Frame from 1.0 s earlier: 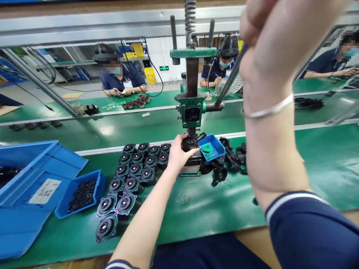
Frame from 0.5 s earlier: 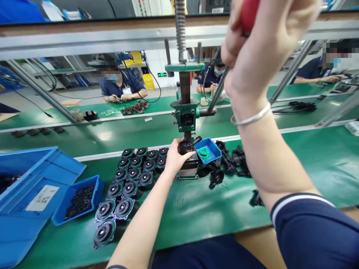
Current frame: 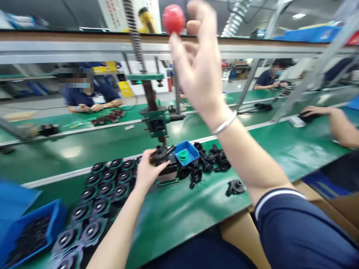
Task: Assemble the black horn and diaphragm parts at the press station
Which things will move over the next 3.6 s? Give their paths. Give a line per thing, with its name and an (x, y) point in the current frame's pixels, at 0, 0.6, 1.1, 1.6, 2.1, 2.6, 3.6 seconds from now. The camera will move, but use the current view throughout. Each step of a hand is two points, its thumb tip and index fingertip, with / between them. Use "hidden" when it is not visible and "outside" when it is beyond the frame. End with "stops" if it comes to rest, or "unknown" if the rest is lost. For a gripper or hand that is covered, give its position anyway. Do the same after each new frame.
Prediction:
assembled black horn unit: (161, 155) (246, 163) (289, 148) hidden hidden hidden hidden
black horn cover with spout: (236, 188) (236, 188) (236, 188) (237, 190) (210, 205) (211, 202) (179, 202)
round black diaphragm part with green ring: (68, 262) (68, 262) (68, 262) (68, 262) (67, 265) (129, 249) (158, 209)
left hand: (169, 165)/(159, 155) (215, 196)/(213, 175) (210, 205)/(218, 191) (205, 206)/(207, 190) (102, 245)/(54, 241) (141, 246)/(123, 235) (174, 214)/(164, 195)

